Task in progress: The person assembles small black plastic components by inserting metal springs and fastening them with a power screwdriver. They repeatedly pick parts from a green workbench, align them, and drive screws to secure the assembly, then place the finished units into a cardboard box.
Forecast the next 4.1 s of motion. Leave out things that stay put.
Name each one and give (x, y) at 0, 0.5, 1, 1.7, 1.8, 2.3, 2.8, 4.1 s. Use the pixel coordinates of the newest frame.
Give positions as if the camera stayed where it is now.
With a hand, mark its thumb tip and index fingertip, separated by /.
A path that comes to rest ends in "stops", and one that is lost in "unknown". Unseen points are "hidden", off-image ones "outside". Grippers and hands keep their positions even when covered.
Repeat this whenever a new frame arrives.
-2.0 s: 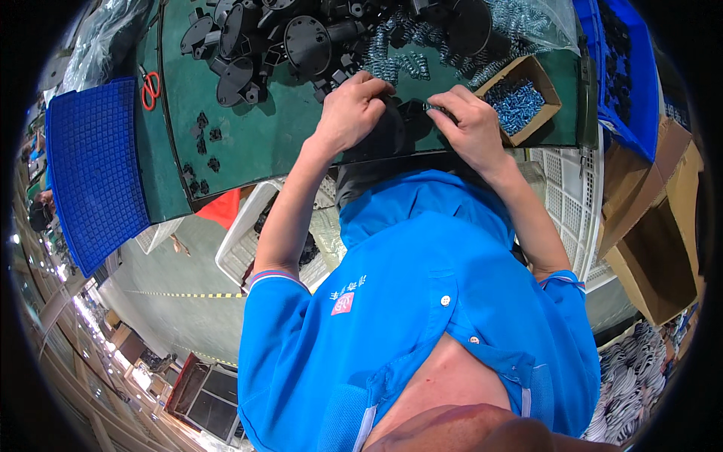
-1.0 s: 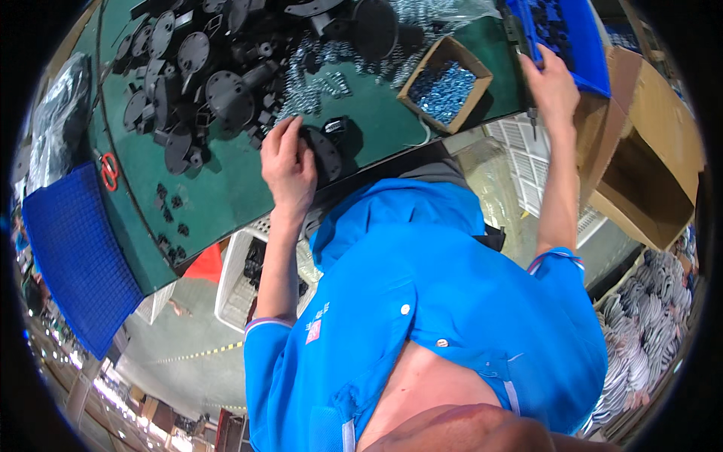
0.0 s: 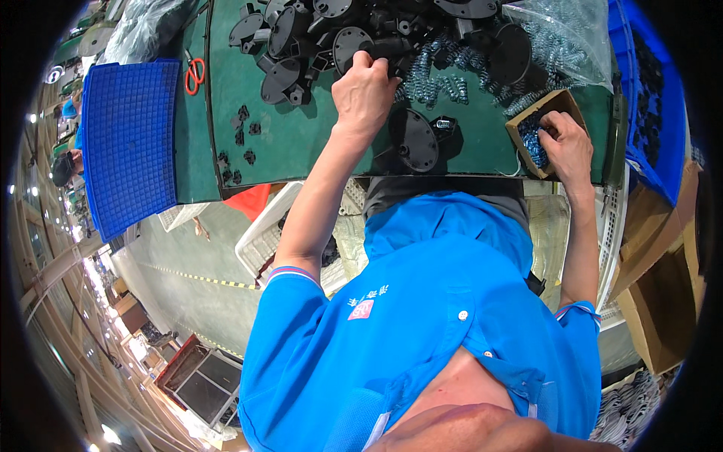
small black plastic cap: hidden (387, 79) (394, 108) (383, 121) (413, 123) (431, 141) (415, 118) (482, 127)
small blue screw: hidden (551, 120) (605, 192) (584, 175) (580, 172) (556, 154) hidden hidden
left hand: (396, 81)/(382, 69) (384, 87)/(382, 76) (393, 112)/(387, 90) (398, 130)/(392, 109) (416, 138)/(412, 113) (432, 153)/(432, 126) (422, 133)/(417, 108) (443, 140)/(431, 94)
right hand: (542, 131)/(547, 126) (552, 124)/(552, 114) (603, 196)/(607, 191) (593, 217)/(599, 212) (601, 221)/(607, 215) (559, 164)/(562, 150) (617, 128)/(634, 127) (466, 129)/(472, 120)

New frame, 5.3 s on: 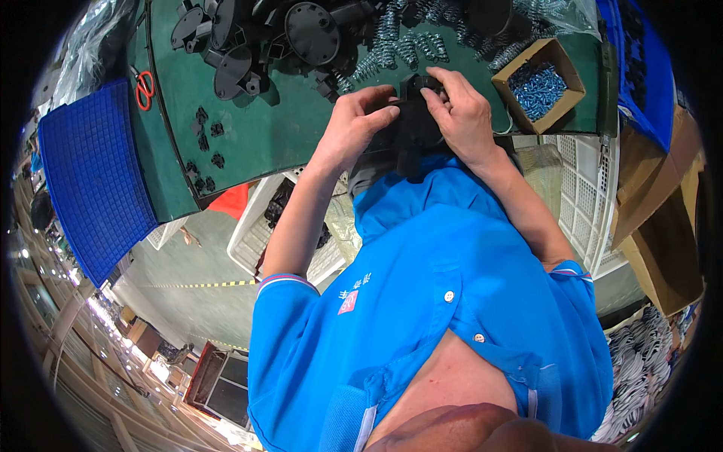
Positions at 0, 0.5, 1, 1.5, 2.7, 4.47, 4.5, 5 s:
black plastic housing with round plate: (415, 124) (428, 158) (439, 166) (418, 124) (404, 123) (401, 119) (401, 119) (406, 128)
dark green power screwdriver: (609, 89) (609, 89) (609, 89) (609, 89) (636, 113) (566, 95) (565, 97) (559, 100)
small black plastic cap: (432, 84) (429, 102) (432, 116) (414, 106) hidden hidden hidden hidden
left hand: (394, 110)/(392, 90) (391, 118)/(422, 114) (411, 128)/(432, 124) (419, 122)/(406, 96) (435, 126)/(433, 103) (440, 118)/(439, 97) (440, 118)/(439, 97) (435, 122)/(434, 107)
right hand: (424, 92)/(430, 75) (428, 108)/(436, 94) (438, 124)/(442, 111) (433, 106)/(423, 98) (635, 90)/(633, 88) (522, 101)/(523, 26) (516, 103)/(518, 27) (477, 125)/(459, 44)

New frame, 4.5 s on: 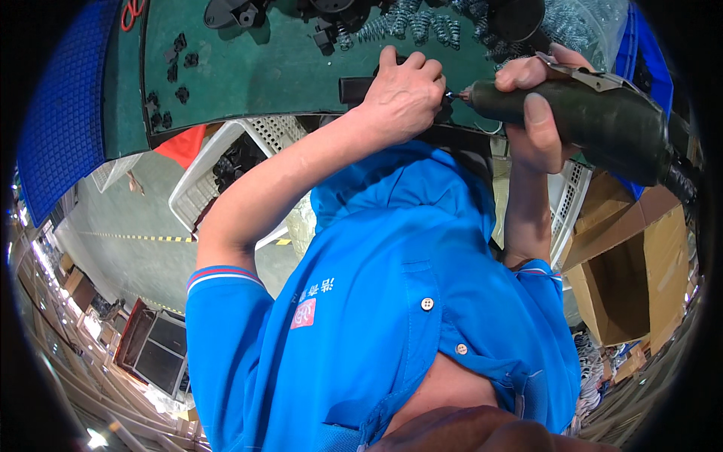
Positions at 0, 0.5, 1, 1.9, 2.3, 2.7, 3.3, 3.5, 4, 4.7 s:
black plastic housing with round plate: (393, 93) (393, 103) (409, 91) hidden hidden hidden hidden hidden hidden hidden
black plastic housing with round plate: (333, 3) (333, 3) (333, 3) (333, 3) outside (448, 139) (435, 113) (434, 123) stops
dark green power screwdriver: (582, 118) (579, 118) (608, 107) (603, 122) stops
metal coil spring: hidden hidden hidden hidden hidden hidden (369, 28) (363, 33) (398, 46) (445, 67)
small blue screw: hidden hidden hidden hidden (590, 167) (556, 177) (562, 177) (563, 177) (564, 178) (539, 103)
left hand: (429, 103)/(435, 83) (424, 106)/(427, 91) (433, 98)/(439, 72) (310, 4)/outside outside (357, 117)/(396, 84) (365, 69)/(405, 63) (360, 42)/(369, 24) (360, 24)/(363, 12) (443, 75)/(444, 61)
right hand: (534, 107)/(557, 42) (487, 115)/(494, 34) (595, 103)/(607, 105) (541, 81)/(543, 83) (601, 177)/(602, 173) (563, 182)/(563, 180) (565, 181)/(566, 178) (567, 183)/(568, 180) (568, 184)/(568, 183) (548, 110)/(547, 99)

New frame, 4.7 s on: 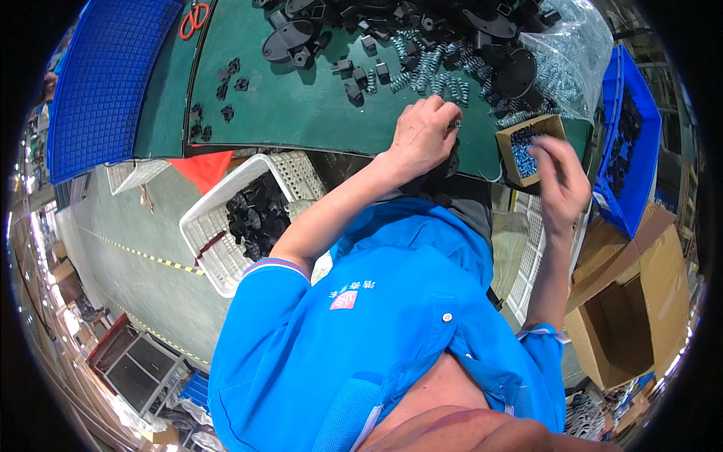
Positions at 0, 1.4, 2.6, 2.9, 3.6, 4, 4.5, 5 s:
black plastic housing with round plate: (438, 160) (438, 160) (442, 143) (444, 146) (453, 173) (451, 156) (448, 144) (443, 145)
small black plastic cap: hidden (473, 137) (467, 120) (459, 116) (465, 137) (453, 131) (449, 132) (444, 129)
left hand: (454, 130)/(456, 118) (456, 149)/(468, 126) (435, 131)/(429, 108) (440, 131)/(435, 109) (426, 131)/(438, 131) (437, 131)/(444, 106) (435, 146)/(441, 124) (431, 140)/(432, 118)
right hand: (540, 152)/(539, 143) (466, 148)/(475, 122) (461, 121)/(470, 114) (453, 115)/(466, 113) (447, 135)/(453, 129) (453, 142)/(454, 127) (457, 143)/(454, 132) (449, 143)/(452, 141)

